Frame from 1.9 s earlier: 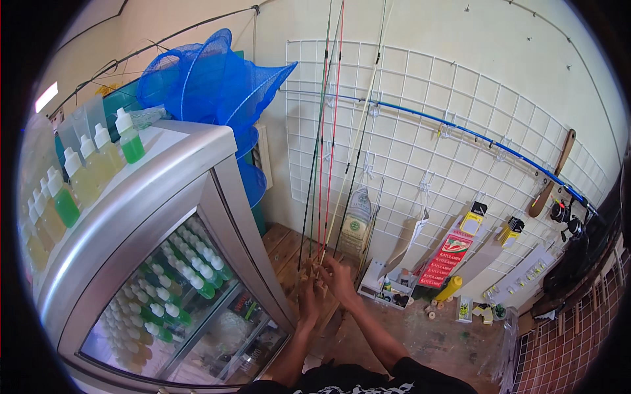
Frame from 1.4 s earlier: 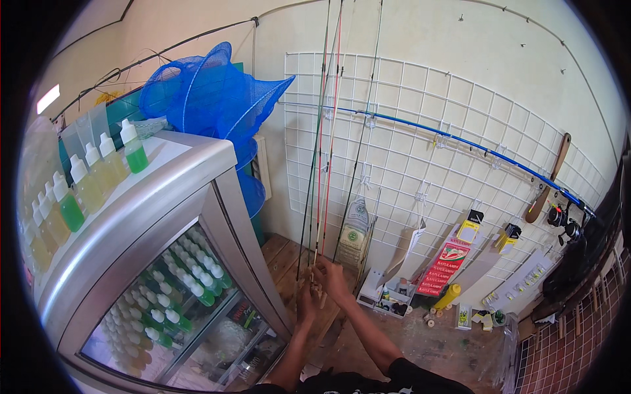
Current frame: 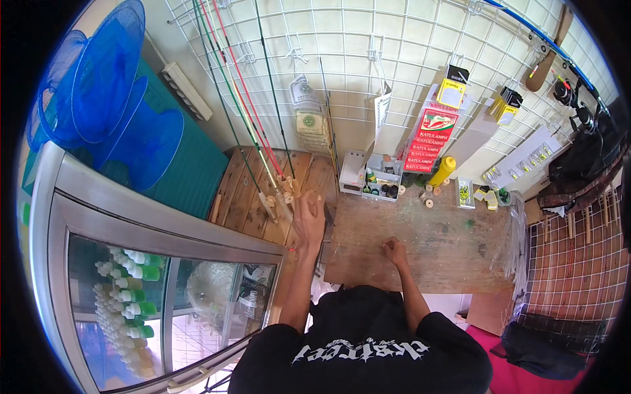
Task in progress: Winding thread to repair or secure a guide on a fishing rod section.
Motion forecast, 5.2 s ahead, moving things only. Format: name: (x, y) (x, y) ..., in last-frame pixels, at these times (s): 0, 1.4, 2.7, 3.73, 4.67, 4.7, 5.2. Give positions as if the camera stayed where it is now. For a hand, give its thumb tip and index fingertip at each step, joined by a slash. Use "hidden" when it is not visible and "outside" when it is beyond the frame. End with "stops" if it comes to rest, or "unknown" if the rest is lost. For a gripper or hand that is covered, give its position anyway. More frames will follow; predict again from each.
thin blue fishing rod with wooden handle: (329, 123) (328, 114) (324, 130) (335, 115) (344, 101) (347, 99) (364, 93)
left hand: (316, 199)/(307, 191) (339, 150)/(333, 153) (333, 162)/(331, 160) (340, 138)/(336, 129) (338, 225)/(337, 216) (337, 227)/(336, 219) (327, 242)/(327, 238)
right hand: (384, 244)/(385, 242) (393, 249)/(395, 249) (393, 248)/(394, 248) (330, 209)/(329, 197) (339, 198)/(338, 197) (338, 199)/(338, 198) (340, 184)/(336, 182)

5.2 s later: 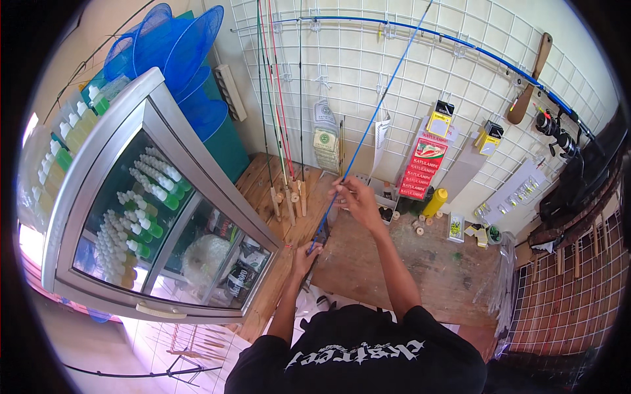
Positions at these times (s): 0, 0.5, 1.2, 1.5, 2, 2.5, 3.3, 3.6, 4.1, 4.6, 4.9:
thin blue fishing rod with wooden handle: (371, 123) (406, 122) (475, 153) (474, 168) (466, 172) (463, 176) (474, 182) stops
left hand: (320, 249)/(321, 246) (345, 252)/(344, 250) (411, 263)/(411, 260) (418, 257)/(416, 255) (421, 257)/(420, 251) (418, 261)/(417, 254) (352, 201)/(351, 200) (353, 200)/(346, 200) (348, 204)/(343, 202) (356, 203)/(355, 202) (366, 201)/(366, 200)
right hand: (338, 189)/(335, 187) (390, 158)/(387, 145) (452, 198)/(457, 185) (454, 204)/(458, 190) (445, 216)/(450, 201) (425, 252)/(429, 244) (412, 281)/(414, 279) (411, 282)/(414, 280) (410, 282)/(413, 280) (418, 253)/(422, 248) (405, 238)/(403, 229)

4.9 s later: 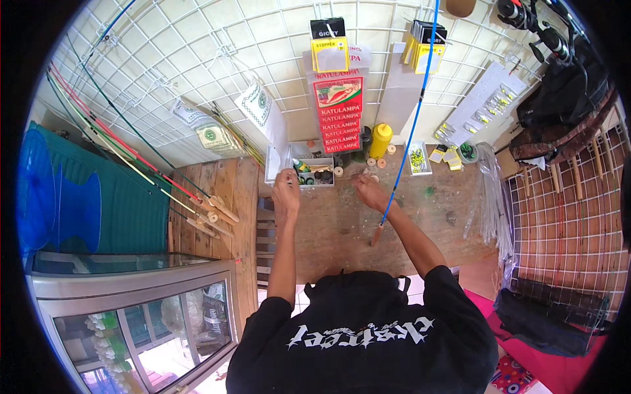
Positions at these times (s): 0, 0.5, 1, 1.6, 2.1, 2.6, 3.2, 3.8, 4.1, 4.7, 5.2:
small wooden spool of line: (338, 171) (347, 175) (356, 179) (389, 235) (386, 248) (405, 234) (417, 233) (414, 237) (415, 236) (420, 230) (416, 228)
small thin pick tool: (290, 181) (325, 193) (338, 201) (365, 241) hidden hidden (427, 235) (427, 237) (426, 236) hidden hidden
left hand: (292, 174)/(292, 172) (326, 196)/(326, 193) (340, 201)/(340, 199) (366, 241)/(365, 237) (391, 257)/(386, 245) (406, 242)/(400, 230) (417, 242)/(412, 227) (414, 244)/(409, 230) (414, 245)/(410, 230) (421, 238)/(415, 224) (416, 235)/(411, 222)
right hand: (359, 189)/(352, 180) (344, 186)/(338, 174) (355, 186)/(354, 175) (392, 231)/(394, 231) (389, 248)/(391, 248) (414, 235)/(413, 231) (428, 239)/(432, 234) (427, 241)/(432, 237) (427, 241)/(434, 241) (426, 234)/(431, 224) (423, 236)/(426, 231)

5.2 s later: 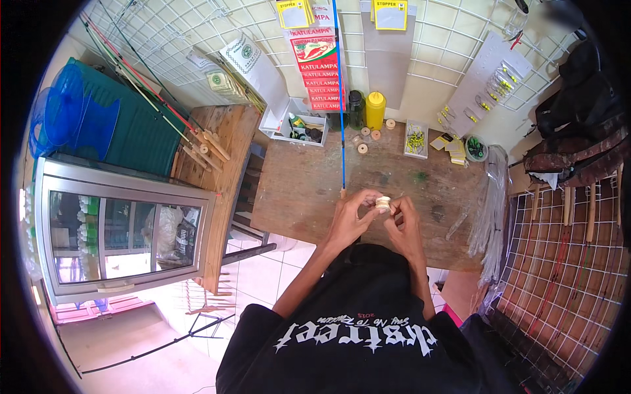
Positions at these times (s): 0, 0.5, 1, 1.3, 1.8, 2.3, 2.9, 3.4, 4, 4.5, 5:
small wooden spool of line: (383, 204) (373, 206) (367, 213) (371, 215) (364, 212) (359, 208) (361, 205) (363, 205) (359, 202) (358, 205) (346, 204)
small thin pick tool: hidden (381, 211) (377, 217) (381, 214) (374, 215) (369, 217) (367, 216) (370, 213) (400, 202) hidden hidden
left hand: (380, 211)/(379, 196) (375, 212)/(375, 199) (365, 214)/(369, 203) (364, 206)/(373, 204) (362, 204)/(364, 207) (354, 199)/(358, 197) (359, 196)/(363, 202) (364, 203)/(363, 203) (359, 209)/(358, 195) (363, 212)/(360, 200) (348, 215)/(347, 199)
right hand: (389, 215)/(393, 211) (379, 212)/(380, 213) (379, 220)/(378, 222) (381, 215)/(382, 219) (377, 219)/(385, 222) (368, 226)/(369, 215) (370, 225)/(372, 223) (375, 216)/(380, 212) (397, 203)/(400, 198) (366, 218)/(369, 206) (404, 203)/(405, 202)

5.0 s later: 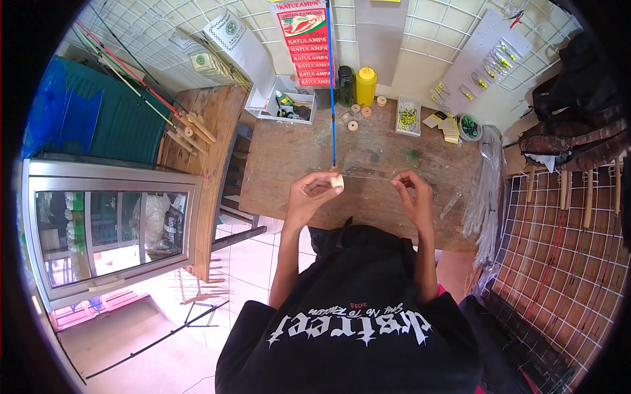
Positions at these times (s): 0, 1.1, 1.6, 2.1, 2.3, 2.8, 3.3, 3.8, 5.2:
small wooden spool of line: (337, 182) (278, 192) (308, 198) (275, 195) (263, 197) (221, 197) (210, 197) (300, 183) (285, 169)
left hand: (340, 193)/(338, 177) (275, 200)/(267, 186) (309, 212)/(304, 189) (277, 207)/(269, 187) (264, 208)/(256, 189) (216, 203)/(209, 188) (204, 200)/(201, 191) (302, 187)/(302, 177) (332, 173)/(337, 166)
right hand: (397, 181)/(398, 179) (480, 175)/(477, 168) (337, 214)/(332, 219) (406, 170)/(400, 179) (443, 171)/(437, 173) (504, 181)/(499, 180) (514, 191)/(512, 190) (418, 175)/(420, 164) (332, 171)/(327, 163)

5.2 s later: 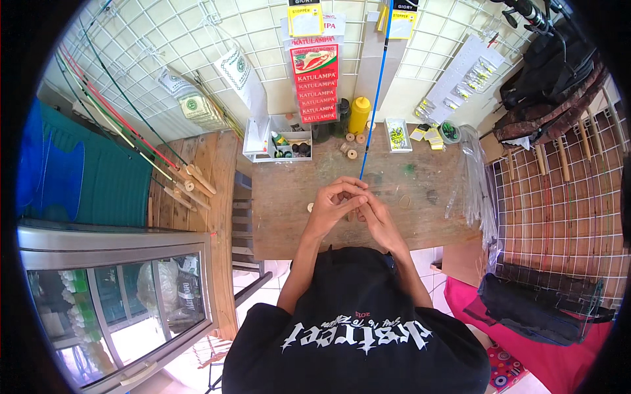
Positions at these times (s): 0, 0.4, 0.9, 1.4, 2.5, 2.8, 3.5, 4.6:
thin blue fishing rod with wooden handle: (377, 98) (377, 98) (377, 98) (377, 98) (378, 89) (376, 87) (382, 89) (388, 88)
left hand: (364, 201)/(366, 193) (360, 183)/(360, 179) (365, 165)/(361, 160) (365, 162)/(361, 159) (366, 150)/(365, 145) (363, 150)/(362, 147) (364, 153)/(367, 150) (357, 122)/(355, 123)
right hand: (361, 199)/(351, 193) (355, 208)/(356, 193) (376, 207)/(381, 187) (377, 206)/(380, 187) (371, 155)/(373, 143) (368, 152)/(369, 141) (371, 157)/(374, 141) (366, 164)/(372, 149)

